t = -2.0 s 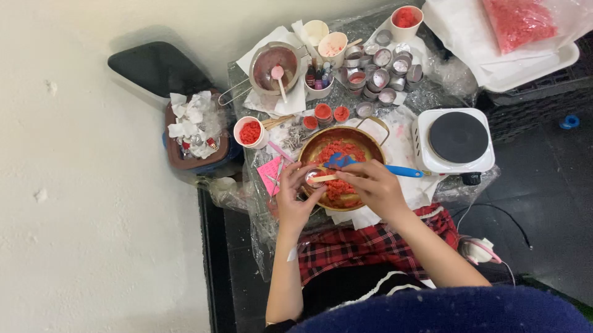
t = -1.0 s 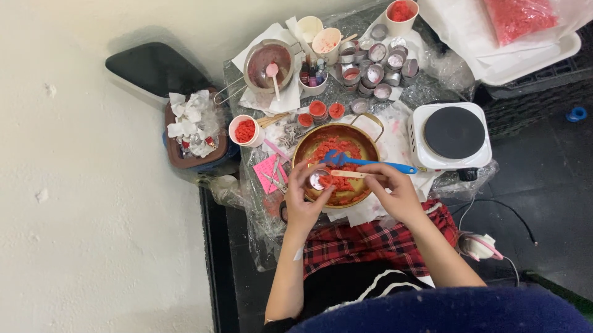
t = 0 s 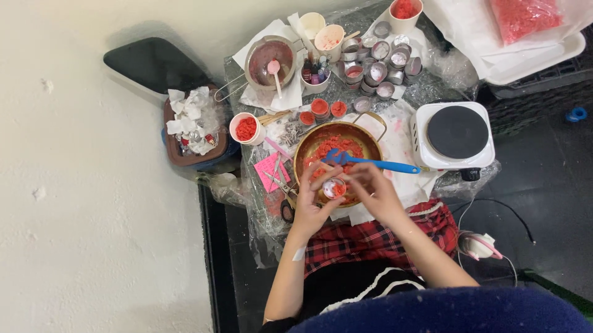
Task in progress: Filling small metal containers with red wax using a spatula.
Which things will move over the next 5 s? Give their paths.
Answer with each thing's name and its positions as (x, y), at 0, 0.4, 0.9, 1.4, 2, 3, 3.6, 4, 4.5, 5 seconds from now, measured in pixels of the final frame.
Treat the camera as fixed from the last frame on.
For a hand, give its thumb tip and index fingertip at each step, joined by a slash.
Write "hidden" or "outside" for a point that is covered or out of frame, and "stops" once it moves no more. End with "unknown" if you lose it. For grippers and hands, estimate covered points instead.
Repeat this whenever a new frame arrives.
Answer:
small round metal tin: (334, 189) (274, 161) (288, 170) (303, 185) (298, 180) (334, 174) (314, 163) (314, 163) (313, 170) (312, 188)
wooden craft stick: (312, 179) (286, 180) (281, 176) (277, 172) stops
blue silicone spatula: (372, 163) (372, 163) (414, 163) (371, 169) (384, 164) (402, 182) (384, 189) (387, 188) (359, 172) (383, 180)
left hand: (343, 199)/(319, 162) (284, 171)/(265, 151) (298, 178)/(280, 157) (313, 191)/(294, 170) (306, 183)/(269, 164) (339, 184)/(329, 163) (315, 171)/(305, 155) (314, 172)/(298, 157) (315, 182)/(305, 163) (322, 195)/(309, 181)
right hand: (353, 183)/(352, 172) (397, 170)/(411, 153) (436, 161)/(433, 156) (393, 167)/(393, 163) (412, 165)/(406, 162) (426, 186)/(425, 182) (425, 208)/(408, 204) (414, 210)/(401, 206) (352, 177)/(348, 166) (281, 163)/(280, 164)

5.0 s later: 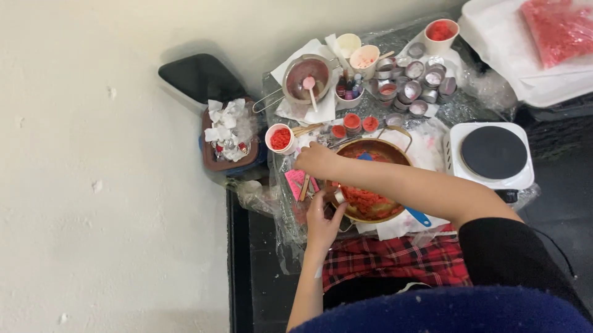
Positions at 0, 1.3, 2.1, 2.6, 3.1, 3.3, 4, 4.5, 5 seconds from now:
small round metal tin: (337, 196) (358, 175) (357, 173) (358, 176) (356, 178) (360, 177) (356, 174) (359, 178) (360, 181)
wooden craft stick: (305, 186) (384, 178) (387, 169) (390, 172) (391, 183) (392, 174) (390, 187) (396, 179) (411, 180)
left hand: (346, 204)/(335, 189) (361, 185)/(343, 164) (355, 183)/(339, 161) (358, 187)/(343, 166) (361, 190)/(341, 168) (360, 188)/(343, 167) (364, 188)/(342, 166) (359, 189)/(343, 167) (358, 190)/(342, 168)
right hand: (307, 170)/(306, 171) (385, 189)/(386, 185) (390, 181)/(389, 175) (392, 183)/(390, 178) (397, 192)/(394, 188) (397, 187)/(394, 181) (394, 197)/(392, 191) (402, 191)/(404, 186) (419, 191)/(418, 186)

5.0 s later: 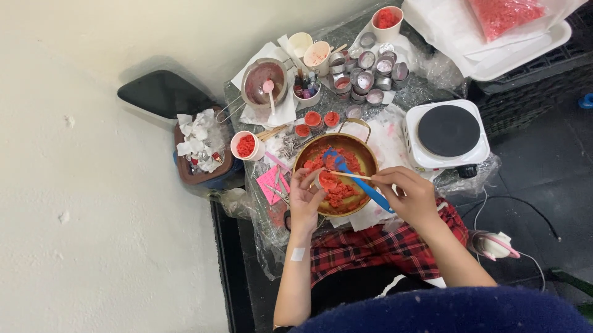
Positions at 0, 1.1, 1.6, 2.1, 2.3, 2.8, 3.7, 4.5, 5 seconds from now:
wooden craft stick: (352, 176) (345, 191) (347, 180) (347, 184) (351, 190) (349, 183) (353, 192) (352, 186) (344, 192)
left hand: (325, 189)/(308, 170) (326, 191)/(302, 171) (312, 185)/(301, 170) (319, 188)/(311, 173) (322, 190)/(308, 175) (324, 194)/(307, 178) (316, 189)/(309, 177) (311, 183)/(312, 175) (315, 185)/(307, 176)
right hand: (377, 183)/(374, 178) (360, 201)/(360, 197) (369, 190)/(368, 184) (374, 194)/(368, 187) (373, 201)/(367, 194) (370, 192)/(367, 186) (377, 199)/(371, 193) (379, 193)/(376, 185) (364, 204)/(360, 197)

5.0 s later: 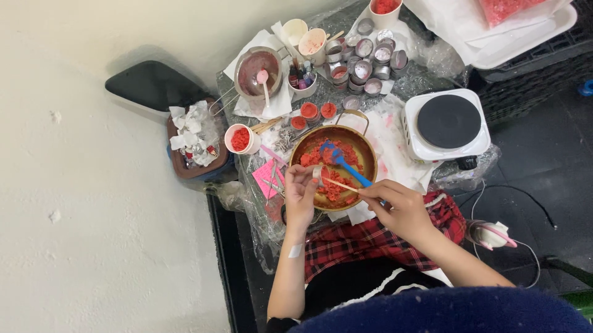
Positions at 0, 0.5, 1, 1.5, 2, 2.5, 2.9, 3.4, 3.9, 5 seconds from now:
small round metal tin: (320, 173) (322, 173) (316, 176) (307, 179) (319, 179) (321, 181) (319, 181) (321, 180) (317, 173) (323, 184)
wooden craft stick: (345, 186) (351, 186) (352, 171) (348, 177) (341, 180) (344, 188) (349, 180) (350, 177) (349, 186) (351, 179)
left hand: (316, 178)/(306, 168) (322, 183)/(303, 172) (315, 187)/(296, 172) (291, 180)/(298, 169) (305, 180)/(310, 168) (306, 179)/(313, 169) (304, 178)/(311, 167) (303, 177)/(314, 166) (301, 173)/(310, 162) (307, 175)/(320, 168)
right hand: (365, 198)/(361, 190) (368, 194)/(364, 191) (374, 181)/(373, 174) (368, 185)/(368, 177) (364, 191)/(365, 188) (376, 200)/(370, 194) (375, 188)/(373, 184) (373, 188)/(372, 184) (371, 194)/(371, 190) (378, 182)/(377, 177)

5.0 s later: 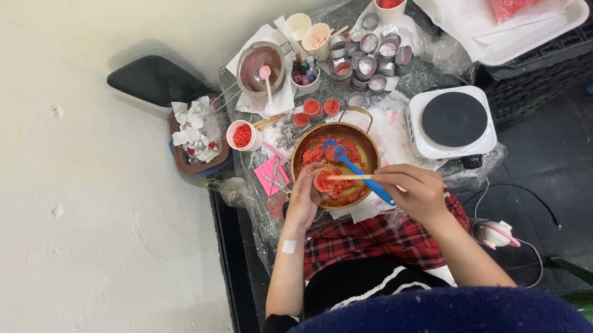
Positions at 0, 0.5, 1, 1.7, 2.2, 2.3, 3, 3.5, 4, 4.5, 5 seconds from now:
wooden craft stick: (351, 177) (362, 176) (356, 178) (351, 170) (342, 182) (345, 174) (342, 185) (345, 183) (355, 186) (345, 182) (351, 182)
left hand: (308, 173)/(321, 165) (320, 182)/(312, 163) (327, 184)/(317, 163) (311, 173)/(310, 160) (310, 175)/(306, 161) (309, 174)/(308, 161) (302, 172)/(315, 165) (305, 175)/(311, 164) (315, 180)/(305, 165) (305, 175)/(314, 164) (306, 178)/(312, 166)
right hand: (378, 179)/(377, 174) (379, 182)/(377, 178) (379, 184)/(376, 178) (375, 178)/(375, 171) (363, 198)/(363, 192) (365, 193)/(366, 187) (374, 198)/(366, 193) (367, 197)/(368, 191) (374, 195)/(373, 193) (379, 201)/(367, 193) (379, 190)/(379, 186)

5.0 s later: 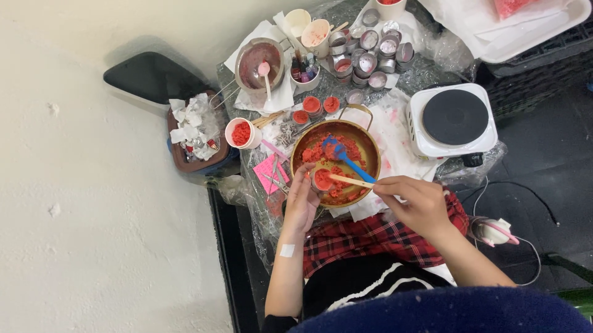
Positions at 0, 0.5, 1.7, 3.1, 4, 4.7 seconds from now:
small round metal tin: (322, 179) (317, 179) (303, 119) (303, 119) (303, 119) hidden
wooden craft stick: (352, 181) (351, 180) (365, 178) (362, 180) (370, 170) (374, 154)
small metal tin with red residue: (343, 65) (343, 65) (343, 65) (343, 65) (351, 70) (318, 120)
left hand: (306, 177)/(312, 165) (302, 173)/(315, 166) (306, 139)/(289, 128) (320, 179)/(315, 178) (351, 89)/(348, 82) (309, 118)/(307, 119)
right hand: (380, 190)/(380, 185) (376, 195)/(376, 189) (384, 186)/(384, 180) (384, 188)/(384, 180) (379, 179)/(379, 167) (393, 168)/(390, 157)

